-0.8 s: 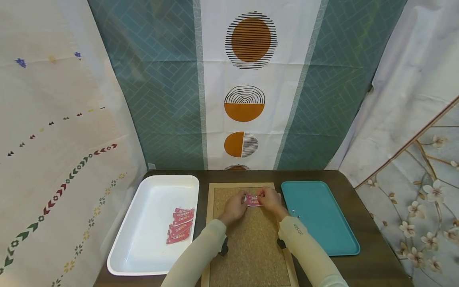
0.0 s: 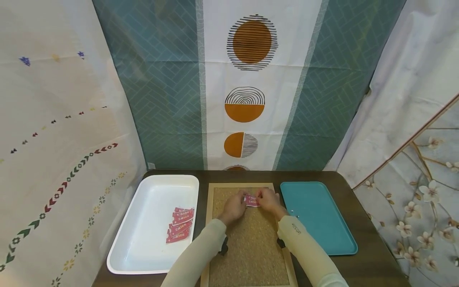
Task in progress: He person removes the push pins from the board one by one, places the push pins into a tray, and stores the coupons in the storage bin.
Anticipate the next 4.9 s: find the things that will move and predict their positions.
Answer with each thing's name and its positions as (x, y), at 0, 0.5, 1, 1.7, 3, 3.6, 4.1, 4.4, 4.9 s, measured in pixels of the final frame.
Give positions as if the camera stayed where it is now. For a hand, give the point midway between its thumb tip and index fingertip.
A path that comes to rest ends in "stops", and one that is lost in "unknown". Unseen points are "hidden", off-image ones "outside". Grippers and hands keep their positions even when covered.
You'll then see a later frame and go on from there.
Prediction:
pink coupon: (252, 201) (252, 201) (250, 200) (241, 194) (211, 187) (198, 189) (183, 197) (182, 204) (183, 214)
small push pin: (257, 198) (257, 198) (256, 197) (260, 197) (274, 202) (282, 203) (289, 206) (294, 209) (296, 211)
left hand: (245, 199) (244, 198) (240, 198) (231, 191) (200, 186) (185, 189) (170, 197) (167, 201) (170, 209)
right hand: (255, 199) (255, 198) (255, 198) (258, 198) (272, 202) (280, 203) (288, 206) (292, 208) (295, 211)

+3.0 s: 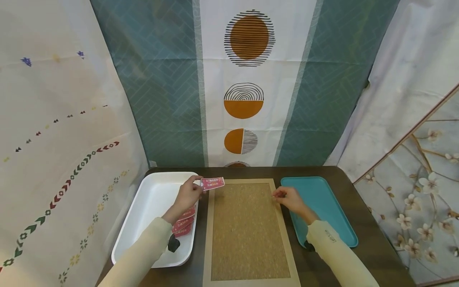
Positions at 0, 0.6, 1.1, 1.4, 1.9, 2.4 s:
pink coupon: (212, 183) (199, 186) (185, 194) (183, 201) (185, 210) (185, 212)
small push pin: (274, 197) (282, 199) (289, 201) (294, 204) (296, 206) (297, 208)
left hand: (200, 183) (186, 186) (171, 193) (169, 198) (171, 205) (172, 210)
right hand: (272, 198) (280, 199) (288, 201) (292, 203) (295, 206) (295, 207)

